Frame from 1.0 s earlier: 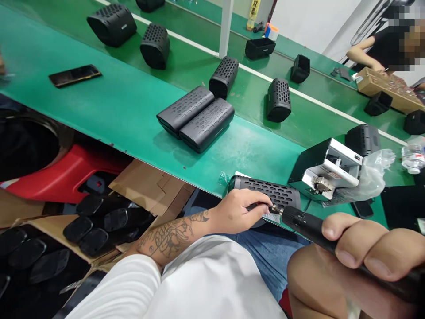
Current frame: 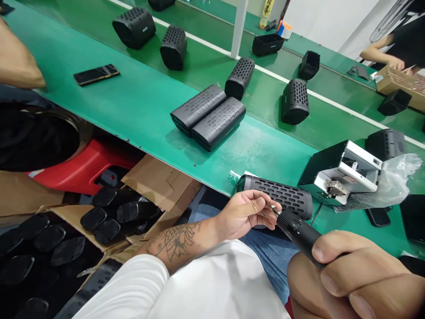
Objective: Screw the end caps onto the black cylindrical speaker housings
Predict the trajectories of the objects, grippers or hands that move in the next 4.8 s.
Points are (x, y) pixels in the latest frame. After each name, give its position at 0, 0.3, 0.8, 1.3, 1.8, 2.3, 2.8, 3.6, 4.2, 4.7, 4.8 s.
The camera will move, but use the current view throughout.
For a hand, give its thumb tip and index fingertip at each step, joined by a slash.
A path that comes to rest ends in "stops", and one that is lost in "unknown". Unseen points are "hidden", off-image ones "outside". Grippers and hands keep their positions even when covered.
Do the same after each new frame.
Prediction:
black electric screwdriver: (332, 257) (322, 254) (318, 247) (312, 240) (293, 223) (284, 215) (286, 212) (338, 213) (320, 203) (324, 204) (324, 205)
black perforated speaker housing: (276, 197) (276, 197) (276, 197) (276, 197) (269, 194) (266, 195) (261, 192) (290, 88) (294, 92) (302, 101) (302, 101)
black perforated speaker housing: (240, 78) (240, 78) (240, 78) (240, 78) (240, 78) (240, 78) (240, 78) (240, 78) (240, 78) (240, 78) (275, 70)
left hand: (267, 200)/(267, 203) (258, 202)/(261, 204) (248, 202)/(257, 207) (242, 208)/(244, 173) (250, 210)/(259, 176) (250, 209)/(261, 178) (250, 210)/(259, 178) (283, 112)/(271, 95) (280, 100)/(272, 105) (271, 99)/(256, 80) (270, 98)/(252, 81)
right hand: (329, 296)/outside (360, 305)/(354, 313) unknown

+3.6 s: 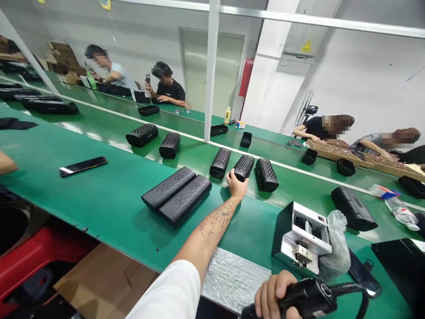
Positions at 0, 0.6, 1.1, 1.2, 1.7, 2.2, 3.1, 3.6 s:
black electric screwdriver: (296, 301) (281, 287) (283, 289) (283, 291) outside outside (373, 288) outside
black perforated speaker housing: (242, 168) (247, 169) (250, 179) stops
black perforated speaker housing: (220, 162) (220, 162) (220, 162) (225, 163) (228, 160) (230, 271) (241, 282) (243, 282)
left hand: (246, 180)/(234, 169) (243, 171)/(238, 174) (235, 172)/(221, 160) (234, 171)/(219, 161) (226, 165)/(217, 165) (198, 299)/(206, 249) (214, 302)/(220, 247) (215, 304)/(221, 249)
right hand: (297, 313)/(278, 299) (275, 285)/(266, 281) (274, 289)/(265, 286) (274, 289)/(265, 286) outside unknown

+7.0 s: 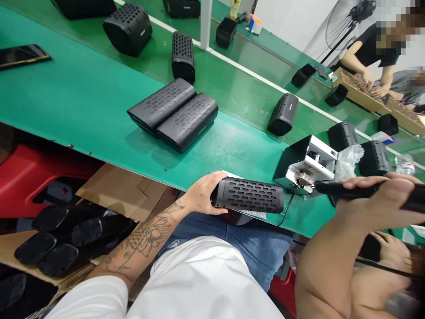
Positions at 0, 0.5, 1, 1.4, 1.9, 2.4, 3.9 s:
black electric screwdriver: (352, 204) (367, 193) (289, 234) (266, 228) (291, 229) (367, 176) (340, 239)
left hand: (227, 211)/(228, 175) (227, 213)/(228, 175) (230, 214)/(229, 173) (231, 214)/(229, 172) (230, 215)/(227, 176) (240, 259)/(262, 260) (244, 208)/(246, 175)

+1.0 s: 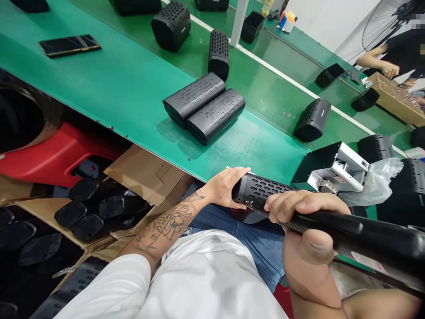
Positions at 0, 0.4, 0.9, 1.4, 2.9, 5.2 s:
black electric screwdriver: (342, 232) (314, 223) (342, 227) (408, 192) (381, 250) hidden
left hand: (247, 210)/(251, 169) (248, 210)/(252, 168) (247, 210)/(249, 173) (253, 255)/(276, 260) (261, 206)/(267, 174) (284, 228)/(269, 227)
right hand: (311, 239)/(300, 212) (271, 231)/(271, 215) (319, 234)/(305, 215) (399, 178)/(402, 183) (347, 242)/(345, 235) unknown

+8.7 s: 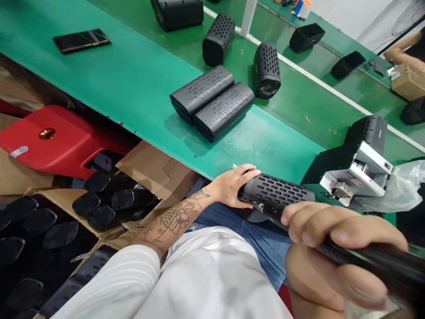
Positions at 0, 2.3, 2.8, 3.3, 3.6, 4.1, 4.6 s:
black electric screwdriver: (352, 253) hidden (389, 216) outside outside outside hidden
black perforated speaker housing: (277, 196) hidden (356, 100) stops
black perforated speaker housing: (224, 111) (224, 111) (229, 109) (279, 189) (277, 197) (279, 198) (280, 185)

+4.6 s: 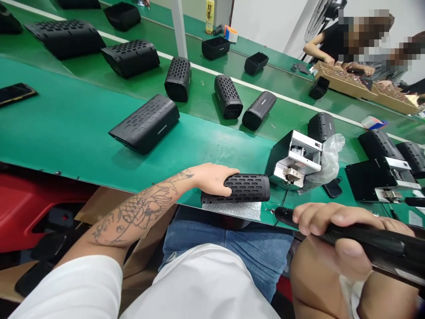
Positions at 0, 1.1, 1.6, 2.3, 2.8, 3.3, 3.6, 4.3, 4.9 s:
black electric screwdriver: hidden (313, 189) (314, 200) (345, 171) (307, 235) (278, 220) (276, 220) (351, 172) (317, 210)
black perforated speaker housing: (236, 189) (240, 187) (241, 188) (238, 196) stops
left hand: (228, 192)/(238, 176) (236, 196)/(238, 175) (236, 196)/(239, 175) (235, 205)/(238, 182) (238, 197)/(239, 183) (240, 197)/(238, 187) (240, 196)/(238, 187) (239, 195)/(237, 182) (218, 220)/(216, 179)

